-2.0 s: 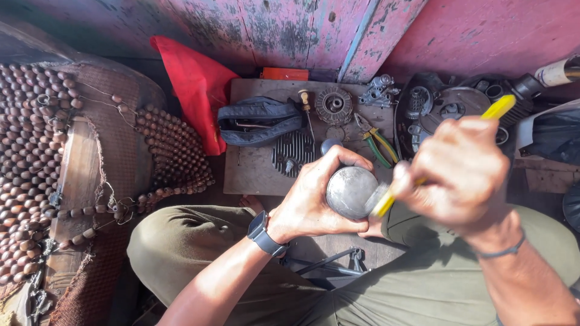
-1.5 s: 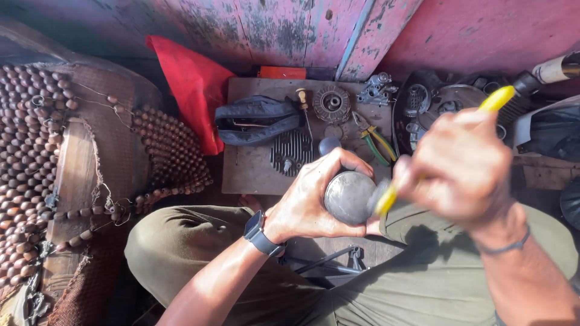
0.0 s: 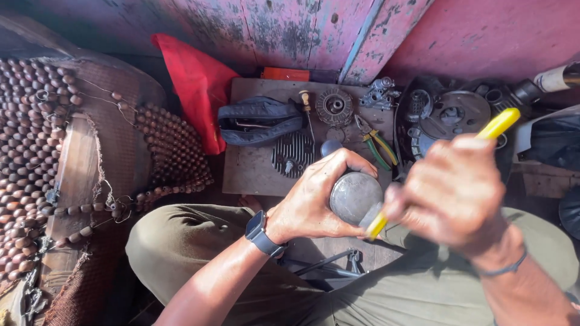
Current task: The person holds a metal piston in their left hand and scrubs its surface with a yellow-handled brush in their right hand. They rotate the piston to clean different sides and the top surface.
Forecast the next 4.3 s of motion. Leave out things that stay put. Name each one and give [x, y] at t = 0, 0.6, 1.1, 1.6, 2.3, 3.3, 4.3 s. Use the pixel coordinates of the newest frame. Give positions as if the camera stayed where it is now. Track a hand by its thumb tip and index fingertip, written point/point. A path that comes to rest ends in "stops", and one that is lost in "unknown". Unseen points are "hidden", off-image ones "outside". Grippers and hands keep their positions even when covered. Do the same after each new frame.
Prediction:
metal piston: [355, 198] [358, 199] [358, 200] [360, 203] [362, 207] [363, 210] [366, 210]
yellow-handled brush: [440, 174] [465, 151] [461, 152] [458, 151] [439, 162] [443, 156] [446, 154]
left hand: [376, 236]/[371, 177] [383, 234]/[375, 179] [380, 234]/[373, 179] [378, 237]/[377, 181] [380, 242]/[376, 185] [378, 242]/[378, 187] [381, 240]/[374, 190]
right hand: [388, 187]/[417, 208] [411, 150]/[445, 181] [406, 153]/[442, 183] [406, 149]/[443, 182] [391, 164]/[416, 190] [387, 162]/[417, 184] [390, 158]/[421, 185]

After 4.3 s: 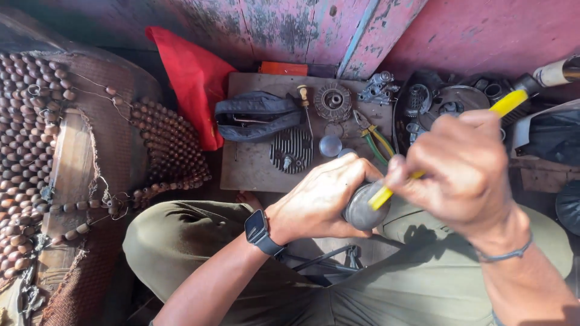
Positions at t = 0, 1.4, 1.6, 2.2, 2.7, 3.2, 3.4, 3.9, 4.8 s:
metal piston: [365, 206] [361, 206] [357, 205] [361, 206] [360, 204] [356, 200] [352, 196] stops
yellow-handled brush: [447, 149] [428, 162] [422, 172] [450, 155] [440, 159] [445, 169] [460, 157] [449, 170] [451, 167]
left hand: [380, 237]/[373, 187] [371, 238]/[363, 186] [372, 233]/[372, 187] [380, 226]/[374, 183] [374, 236]/[375, 182] [375, 234]/[371, 176] [377, 232]/[368, 173] [371, 228]/[363, 167] [377, 235]/[369, 172]
right hand: [389, 154]/[421, 182] [368, 173]/[395, 193] [372, 180]/[406, 204] [398, 150]/[423, 181] [388, 159]/[413, 186] [398, 176]/[418, 198] [408, 162]/[432, 187] [394, 184]/[420, 205] [402, 177]/[430, 197]

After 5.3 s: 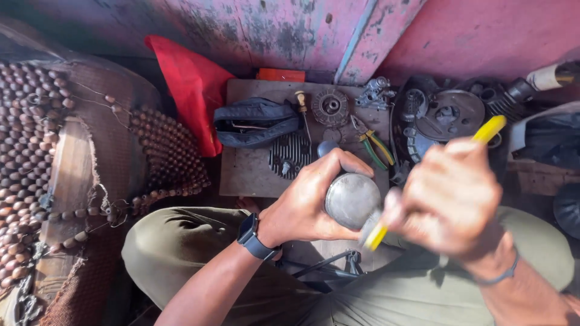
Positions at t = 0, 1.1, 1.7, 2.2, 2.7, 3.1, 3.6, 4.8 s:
metal piston: [353, 200] [357, 191] [357, 195] [358, 199] [362, 217] [353, 223] [357, 204] [344, 174]
yellow-handled brush: [434, 183] [445, 174] [432, 171] [433, 162] [425, 157] [398, 179] [420, 161] [394, 208]
left hand: [372, 238]/[367, 176] [373, 228]/[362, 168] [366, 234]/[364, 178] [366, 238]/[361, 180] [360, 250]/[356, 201] [353, 250]/[360, 206] [363, 239]/[365, 177] [364, 198]/[363, 159]
right hand: [387, 192]/[415, 213] [391, 174]/[422, 204] [382, 170]/[411, 199] [373, 171]/[412, 192] [374, 170]/[411, 188] [355, 197]/[388, 206] [373, 173]/[397, 191] [354, 222]/[325, 198]

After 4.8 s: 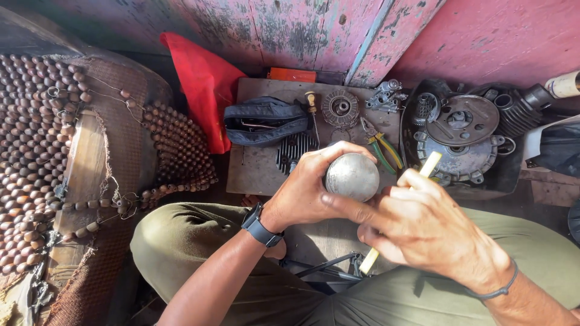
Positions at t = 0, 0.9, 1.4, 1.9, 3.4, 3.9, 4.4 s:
metal piston: [351, 177] [365, 206] [367, 209] [366, 208] [366, 210] [364, 202] [363, 198]
yellow-handled brush: [400, 213] [447, 167] [439, 174] [434, 173] [435, 174] [431, 176] [445, 181]
left hand: [370, 202]/[370, 163] [369, 240]/[383, 182] [372, 245]/[376, 188] [368, 243]/[378, 185] [373, 246]/[381, 189] [369, 240]/[381, 185] [368, 236]/[376, 177]
right hand: [360, 226]/[331, 201] [423, 159]/[429, 155] [404, 173]/[407, 179] [393, 180]/[400, 190] [392, 176]/[403, 185] [383, 184]/[398, 192] [390, 185]/[406, 197]

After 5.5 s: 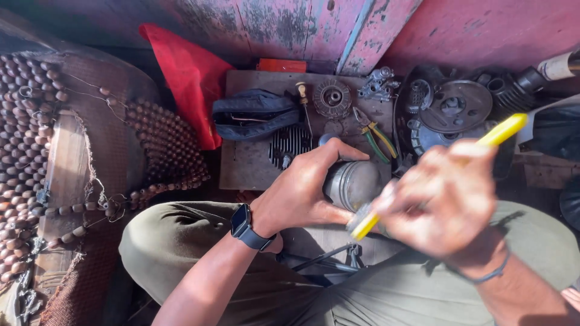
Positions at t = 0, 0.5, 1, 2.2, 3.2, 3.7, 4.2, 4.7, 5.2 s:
metal piston: [353, 186] [352, 185] [352, 182] [340, 174] [343, 179] [351, 190] [354, 196] [354, 198] [358, 195]
yellow-handled brush: [437, 177] [428, 185] [424, 184] [428, 175] [459, 155] [452, 161] [440, 172] [434, 174] [437, 169]
left hand: [363, 224]/[361, 160] [362, 225]/[361, 162] [365, 219]/[357, 157] [363, 204]/[331, 148] [378, 199]/[339, 151] [383, 224]/[354, 161] [383, 229]/[356, 165] [374, 206]/[356, 169] [375, 201]/[359, 165]
right hand: [378, 189]/[389, 198] [373, 194]/[379, 205] [371, 186]/[392, 205] [386, 171]/[401, 193] [420, 144]/[440, 165] [414, 148]/[431, 173] [395, 166]/[423, 188] [393, 164]/[419, 190] [392, 156]/[415, 187]

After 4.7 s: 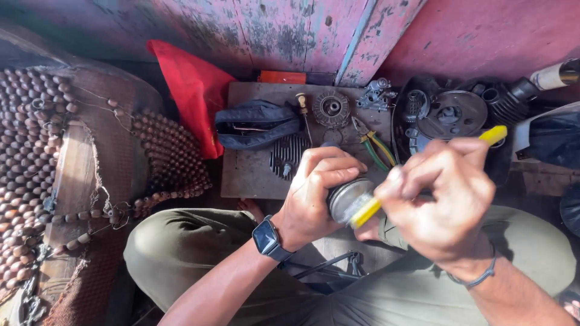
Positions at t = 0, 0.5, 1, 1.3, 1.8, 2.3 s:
yellow-handled brush: [427, 177] [429, 172] [425, 178] [427, 170] [423, 177] [434, 162]
left hand: [371, 208]/[352, 173] [372, 204]/[356, 169] [364, 190]/[358, 167] [365, 192]/[357, 163] [362, 187]/[357, 165] [373, 208]/[367, 167]
right hand: [388, 168]/[413, 192] [387, 161]/[409, 189] [382, 167]/[400, 194] [383, 161]/[401, 189] [376, 171]/[394, 196] [386, 157]/[402, 186]

